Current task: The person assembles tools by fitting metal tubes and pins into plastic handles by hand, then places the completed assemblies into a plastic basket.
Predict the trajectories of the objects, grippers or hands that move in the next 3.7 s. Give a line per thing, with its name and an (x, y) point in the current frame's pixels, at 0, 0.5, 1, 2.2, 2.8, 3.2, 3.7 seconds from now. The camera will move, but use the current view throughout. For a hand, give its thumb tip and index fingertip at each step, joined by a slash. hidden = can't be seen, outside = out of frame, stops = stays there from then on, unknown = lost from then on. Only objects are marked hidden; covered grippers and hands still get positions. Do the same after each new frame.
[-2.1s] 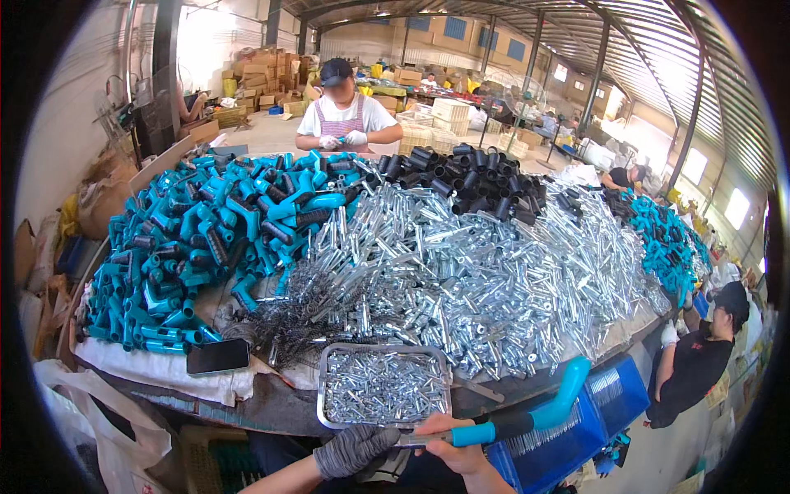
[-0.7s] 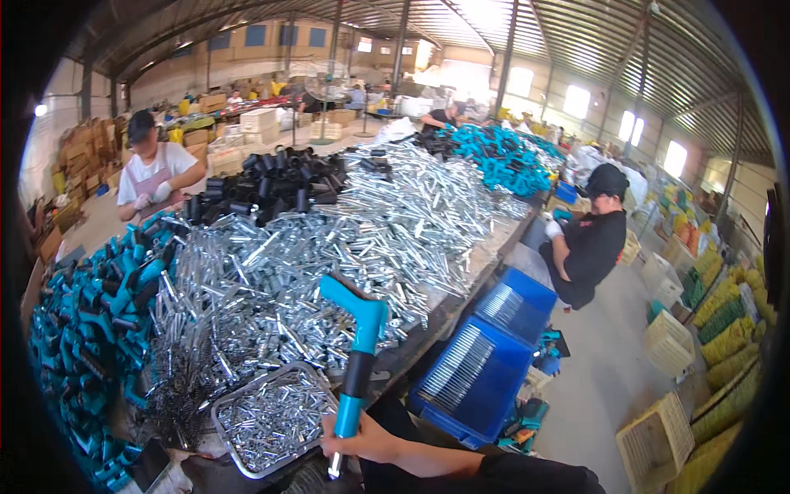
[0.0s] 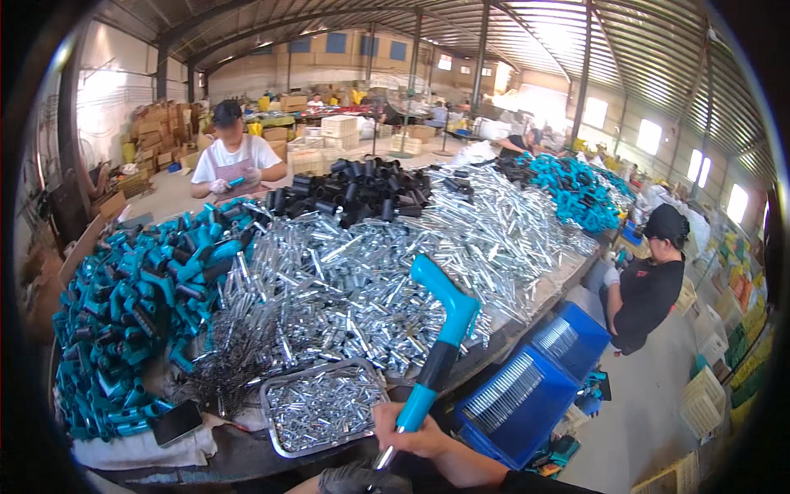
teal and black tool with metal tip: (437, 364) (457, 370) (442, 365) (380, 464) (381, 465) (362, 480) (348, 475)
left hand: (391, 470)/(396, 464) (388, 446)/(374, 439) (372, 451)/(366, 440) (326, 468)/(319, 461) unknown
right hand: (380, 434)/(387, 436) (376, 413)/(383, 418) (362, 438)/(359, 435) (379, 470)/(386, 462) (373, 472)/(383, 463) (361, 484)/(368, 473) (352, 477)/(351, 465)

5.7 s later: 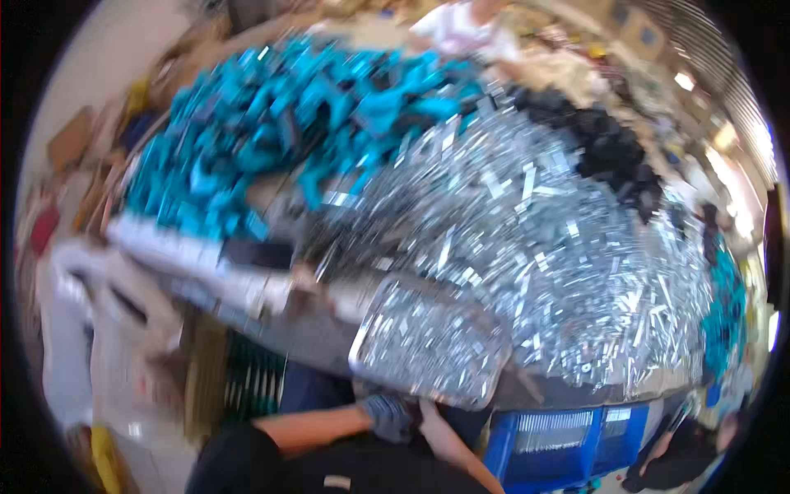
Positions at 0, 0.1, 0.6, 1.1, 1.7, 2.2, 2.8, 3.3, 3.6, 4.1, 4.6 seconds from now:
teal and black tool with metal tip: (410, 415) (392, 415) (196, 417) (221, 378) (244, 411) hidden hidden hidden hidden hidden hidden
left hand: (407, 432)/(417, 410) (399, 432)/(393, 417) (188, 426)/(182, 407) (213, 399)/(207, 390) (238, 418)/(238, 414) (272, 327)/(264, 319) (282, 328)/(273, 320) (277, 351)/(269, 345) (249, 375)/(241, 369) (372, 170)/(382, 138) (497, 198)/(487, 192)
right hand: (424, 393)/(411, 385) (404, 399)/(396, 391) (441, 373)/(427, 374) (431, 386)/(423, 387) (426, 387)/(419, 388) (412, 391)/(403, 391) (411, 389)/(406, 389) (410, 394)/(403, 394) (389, 427)/(384, 422) (505, 366)/(499, 359) (497, 362)/(496, 360)

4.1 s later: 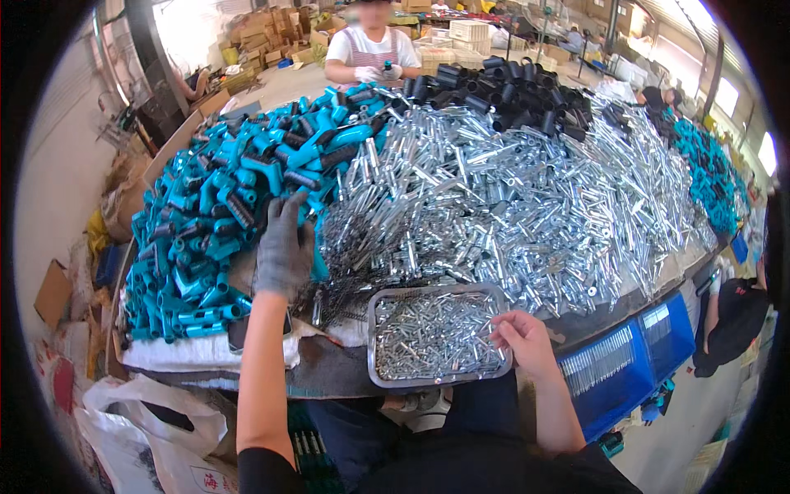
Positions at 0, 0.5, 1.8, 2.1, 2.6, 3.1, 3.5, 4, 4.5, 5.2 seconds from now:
shiny metal tube: hidden (416, 179) (470, 177) (414, 355) (426, 370) (396, 340) (365, 337) (379, 343) (426, 366) (390, 359)
metal cylinder insert: hidden hidden (542, 306) (487, 329) (461, 346) (428, 348) hidden hidden hidden hidden
left hand: (305, 226)/(301, 197) (424, 194)/(414, 193) (458, 182)/(446, 175) (412, 337)/(420, 334) (437, 373)/(433, 353) (382, 343)/(366, 320) (372, 353)/(365, 343) (375, 359)/(368, 341) (421, 381)/(422, 357) (394, 344)/(394, 346)
right hand: (500, 326)/(492, 324) (495, 327)/(493, 326) (538, 315)/(539, 307) (485, 331)/(489, 315) (439, 356)/(439, 349) (436, 354)/(433, 360) (413, 267)/(411, 252) (409, 330)/(403, 313) (442, 376)/(437, 360) (583, 368)/(589, 364)

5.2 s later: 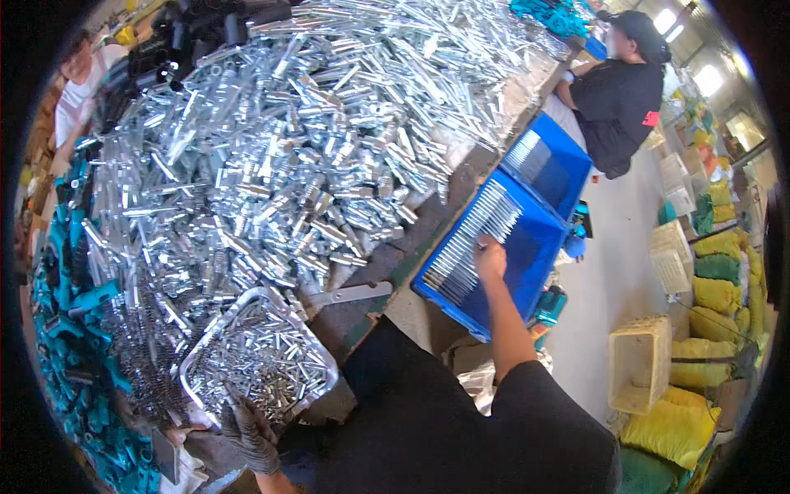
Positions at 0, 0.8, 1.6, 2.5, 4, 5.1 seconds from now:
shiny metal tube: (247, 414) (259, 398) (259, 385) (233, 433) (232, 392) (262, 377)
long thin metal rod: (481, 242) (493, 229) (342, 321) (263, 307) (229, 359) (256, 349)
left hand: (235, 402)/(243, 394) (266, 401)/(261, 381) (278, 396)/(273, 378) (236, 430)/(245, 421) (240, 413)/(254, 417) (261, 382)/(265, 375)
right hand: (478, 249)/(482, 241) (488, 232)/(494, 227) (343, 299)/(340, 302) (260, 310)/(257, 296) (228, 373)/(217, 354) (130, 310)/(117, 281)

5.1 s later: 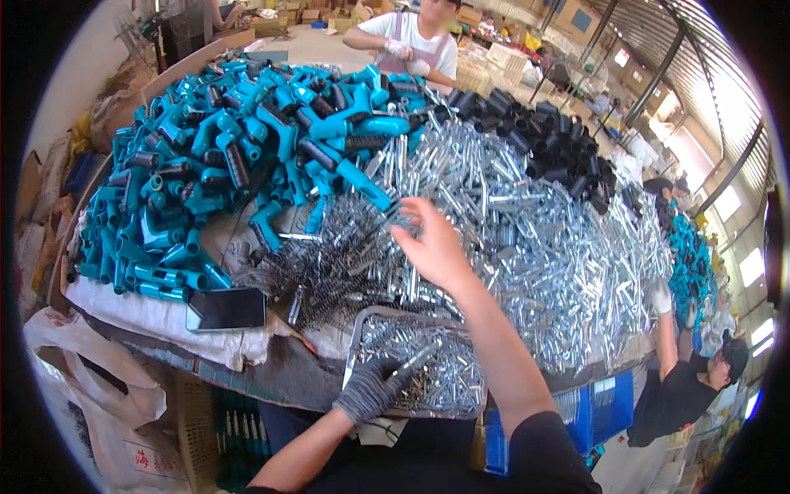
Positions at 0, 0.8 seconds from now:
teal plastic handle with black grip: (338, 164) (507, 357)
right hand: (396, 229)/(406, 203) (516, 344)/(517, 334)

